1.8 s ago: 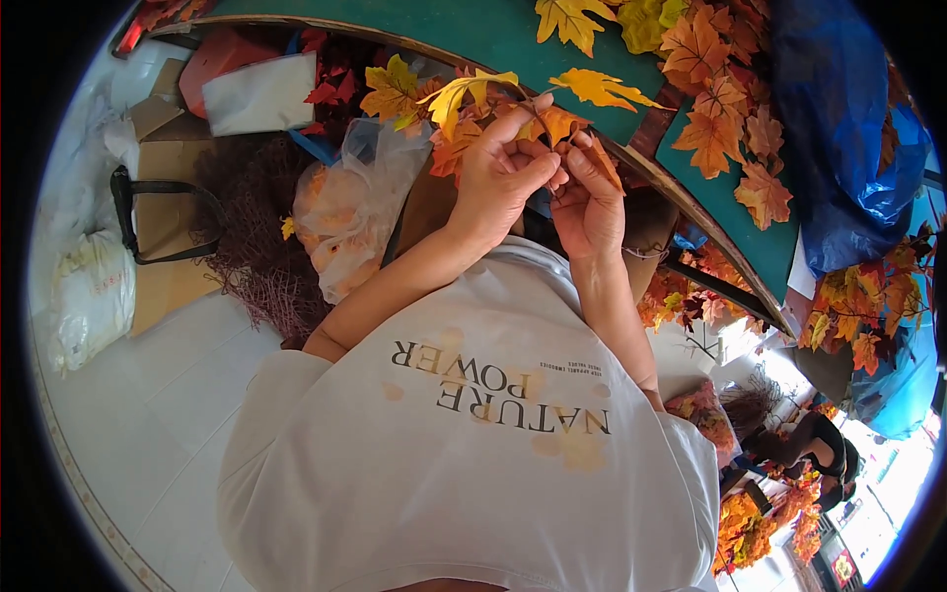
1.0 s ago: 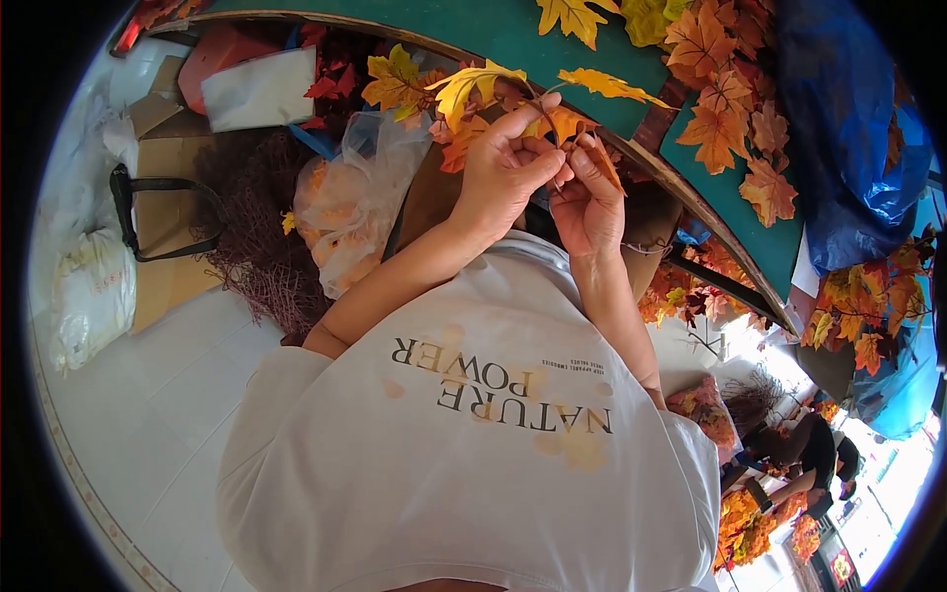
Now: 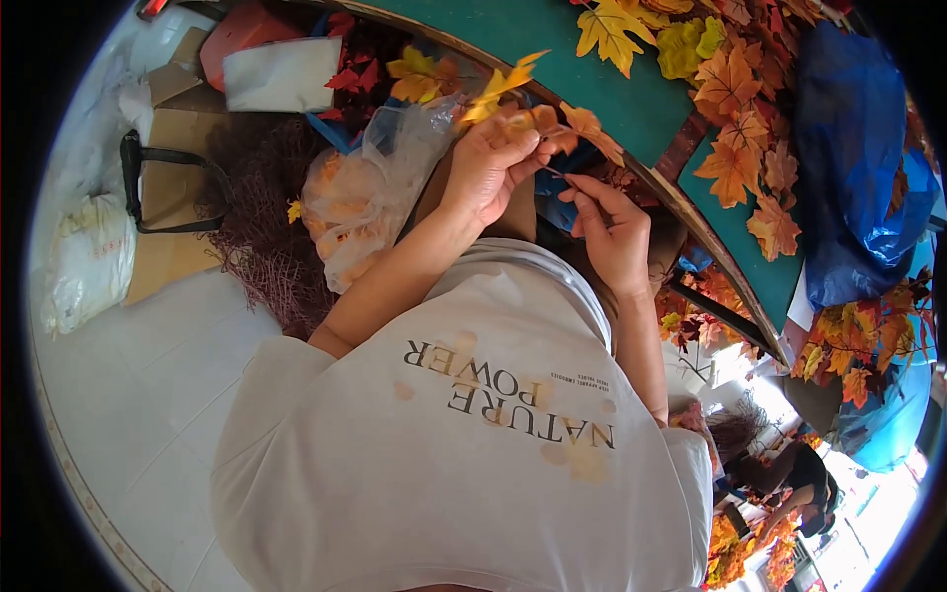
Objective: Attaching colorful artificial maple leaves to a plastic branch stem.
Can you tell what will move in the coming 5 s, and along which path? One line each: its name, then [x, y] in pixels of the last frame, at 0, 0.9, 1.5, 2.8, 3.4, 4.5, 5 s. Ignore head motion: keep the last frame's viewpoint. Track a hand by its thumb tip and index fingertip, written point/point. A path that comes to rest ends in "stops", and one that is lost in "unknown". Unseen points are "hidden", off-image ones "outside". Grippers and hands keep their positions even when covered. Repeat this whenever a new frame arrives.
brown plastic branch with maple leaves: [500, 115] [513, 107] [537, 113] [471, 48] [463, 69] [498, 120] [483, 93]
left hand: [528, 131]/[525, 112] [558, 157]/[565, 131] [550, 187]/[566, 178] [441, 137]/[479, 123] [486, 98]/[495, 79] [557, 160]/[566, 150] [545, 171]/[556, 156]
right hand: [578, 198]/[571, 178] [555, 188]/[564, 138] [576, 137]/[579, 110] [501, 31]/[499, 14] [522, 162]/[517, 139] [605, 98]/[610, 82] [569, 79]/[558, 69]

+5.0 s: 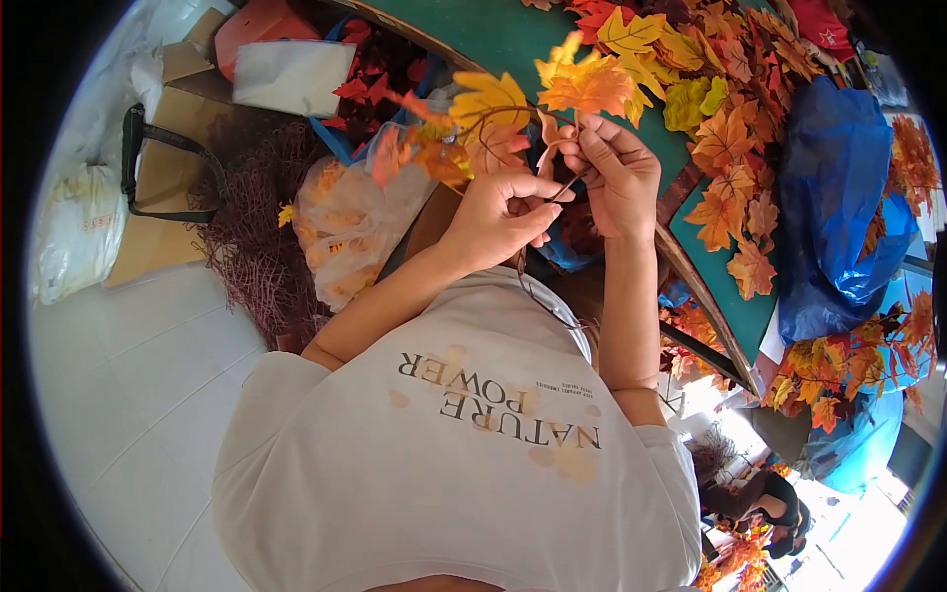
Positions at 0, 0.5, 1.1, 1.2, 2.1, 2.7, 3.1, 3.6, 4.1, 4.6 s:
brown plastic branch with maple leaves: [511, 130] [501, 129] [496, 116] [496, 114] [483, 99] [483, 150] [502, 160] [513, 158] stops
left hand: [556, 210]/[567, 197] [535, 200]/[548, 193] [532, 193]/[518, 146] [531, 190]/[521, 150] [525, 183]/[523, 149] [500, 186]/[508, 188] [526, 205]/[542, 194] [534, 207]/[551, 194] [529, 209]/[545, 198] [540, 210]/[556, 195]
right hand: [591, 129]/[582, 118] [540, 132]/[528, 116] [576, 130]/[561, 103] [576, 132]/[563, 103] [529, 162]/[519, 131] [604, 72]/[600, 51] [753, 83]/[754, 72] [769, 109]/[773, 97] [733, 225]/[734, 202] [795, 124]/[798, 114]

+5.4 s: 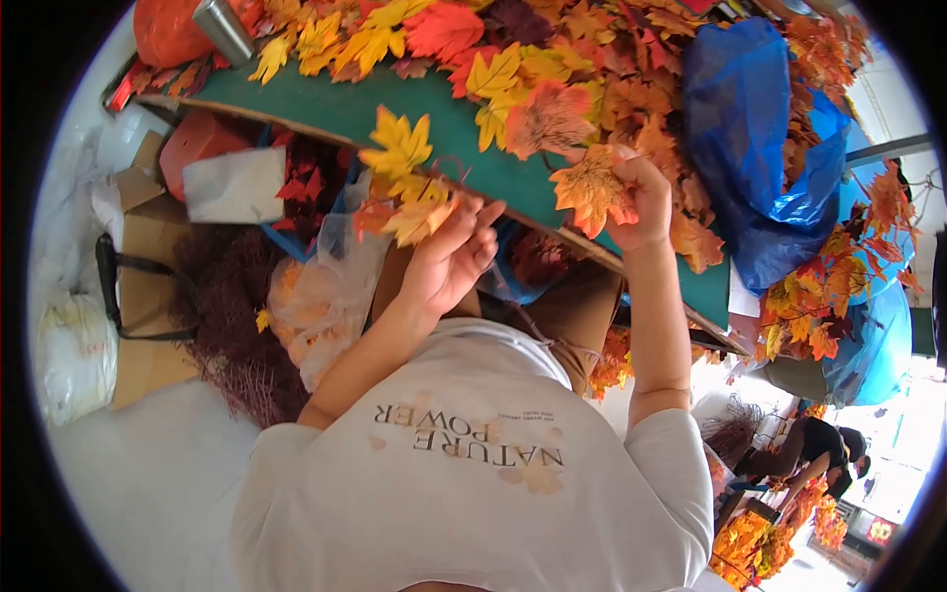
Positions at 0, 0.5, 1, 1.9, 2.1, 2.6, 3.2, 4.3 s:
brown plastic branch with maple leaves: [417, 192] [414, 203] [424, 210] [433, 214] [431, 211] [436, 210] [451, 209] [470, 213]
pink and orange maple leaf sprig: [573, 155] [517, 194] [532, 210] [520, 216] [521, 217] [530, 256] [556, 236] [539, 270]
small reddish maple leaf sprig: hidden hidden hidden hidden hidden [677, 60] [714, 120] [714, 120]
left hand: [465, 217]/[473, 203] [488, 208]/[493, 205] [512, 225]/[508, 224] [525, 251]/[518, 223] [520, 242]/[513, 212] [512, 250]/[514, 224] [536, 237]/[537, 209] [506, 229]/[523, 213]
right hand: [623, 163]/[593, 151] [584, 222]/[555, 194] [527, 227]/[535, 213] [524, 235]/[532, 238] [524, 233]/[538, 241] [663, 117]/[673, 103] [520, 289]/[529, 285] [538, 284]/[527, 290]

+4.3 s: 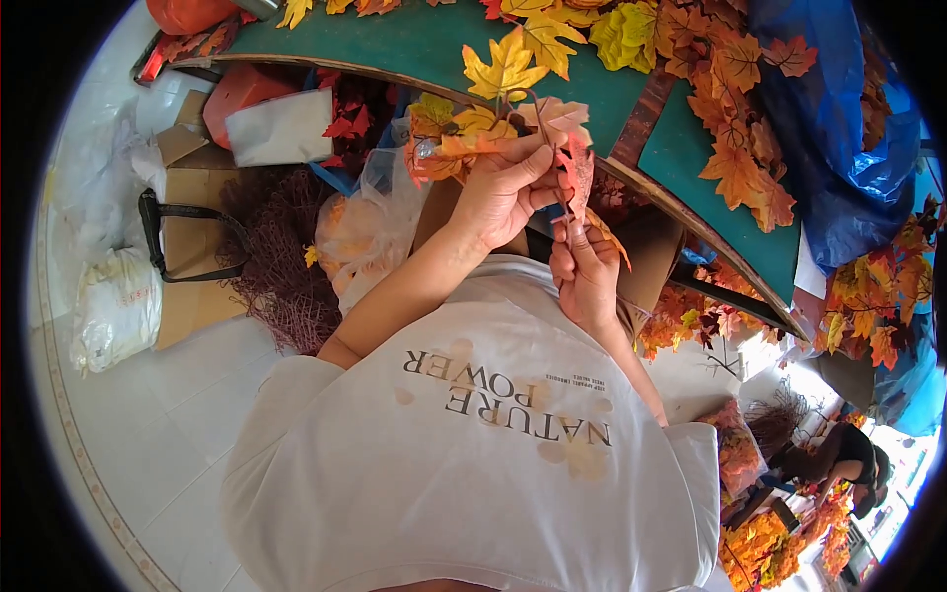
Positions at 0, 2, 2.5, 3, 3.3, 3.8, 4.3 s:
brown plastic branch with maple leaves: [503, 133] [512, 133] [500, 112] [431, 109] [424, 97] [450, 101] [431, 107]
pink and orange maple leaf sprig: [582, 200] [612, 155] [564, 121] [451, 96] [436, 85] [526, 100] [441, 109]
left hand: [542, 150]/[564, 135] [578, 170]/[587, 136] [528, 140]/[531, 121] [456, 155]/[464, 142] [442, 138]/[455, 126] [482, 149]/[496, 139] [422, 154]/[451, 137]
right hand: [582, 217]/[569, 223] [598, 166]/[584, 172] [550, 180]/[544, 171] [552, 152]/[548, 147] outside [672, 4]/[678, 2] outside

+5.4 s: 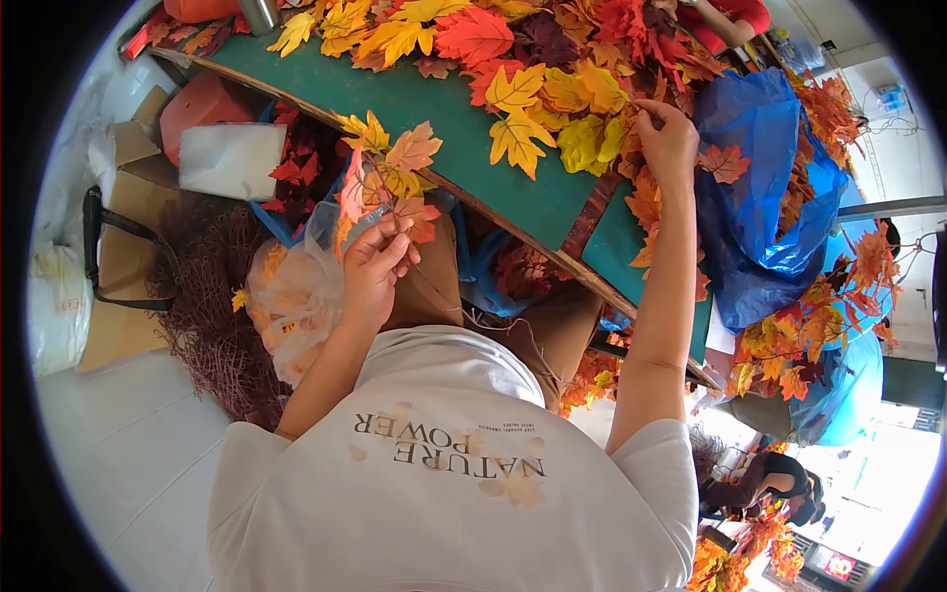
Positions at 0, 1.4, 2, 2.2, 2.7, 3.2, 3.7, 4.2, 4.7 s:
brown plastic branch with maple leaves: [385, 185] [422, 183] [433, 188] [431, 190] [435, 192] [441, 189] [444, 194] [461, 204] [481, 214]
pink and orange maple leaf sprig: [351, 200] [403, 205] [417, 209] [416, 211] [420, 209] [428, 202] [435, 208] [450, 211] [468, 221]
yellow and green maple leaf sprig: hidden [496, 184] [504, 189] [503, 191] [508, 201] [513, 209] [515, 216] [529, 225] [544, 241]
left hand: [402, 234]/[411, 222] [469, 234]/[468, 204] [481, 236]/[480, 205] [483, 237]/[482, 206] [487, 237]/[486, 208] [485, 243]/[485, 213] [491, 248]/[493, 217] [508, 255]/[507, 225] [526, 268]/[524, 240]
right hand: [644, 110]/[646, 99] [488, 221]/[485, 218] [503, 225]/[490, 222] [502, 225]/[490, 222] [501, 231]/[495, 230] [495, 241]/[499, 237] [512, 244]/[509, 244] [528, 249]/[523, 248] [538, 262]/[532, 259]

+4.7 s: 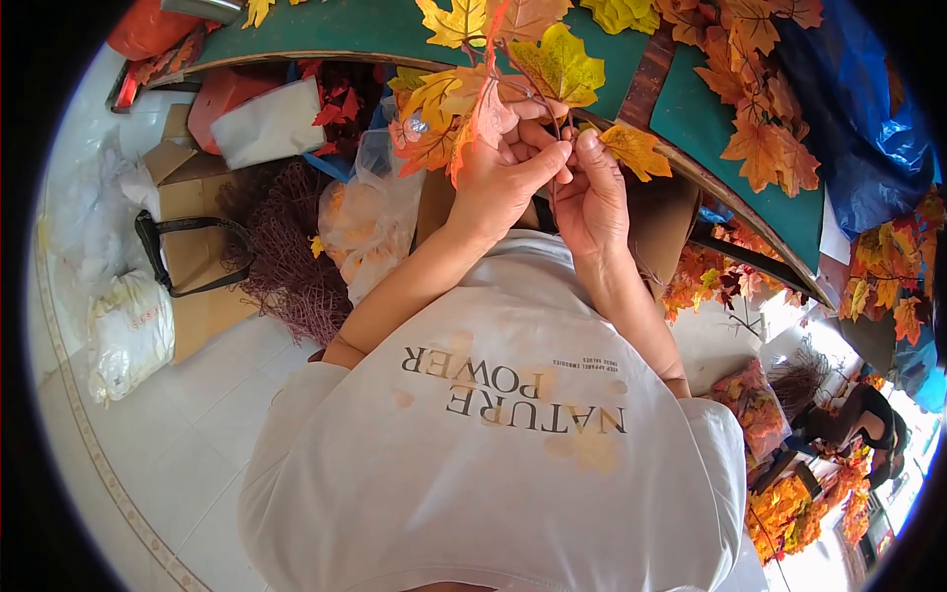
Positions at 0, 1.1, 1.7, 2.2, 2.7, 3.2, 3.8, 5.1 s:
brown plastic branch with maple leaves: [496, 92] [495, 94] [408, 65] [393, 117] [402, 100] [336, 125] [330, 107] [375, 108]
pink and orange maple leaf sprig: [478, 104] [480, 102] [351, 106] [374, 160] [368, 142] [294, 167] [282, 134] [355, 154]
yellow and green maple leaf sprig: [589, 110] [590, 117] [464, 32] [405, 81] [431, 44] [372, 86] [330, 53] [353, 72]
left hand: [568, 147]/[560, 112] [557, 138]/[557, 107] [454, 96]/[441, 69] [465, 140]/[466, 126] [474, 129]/[486, 116] [396, 144]/[409, 140] [379, 139]/[383, 99] [454, 151]/[463, 110]
right hand: [589, 139]/[581, 136] [569, 148]/[570, 143] [516, 167]/[513, 151] [499, 153]/[489, 134] [512, 158]/[521, 128] [528, 21]/[531, 10] [766, 72]/[772, 65] [702, 6]/outside

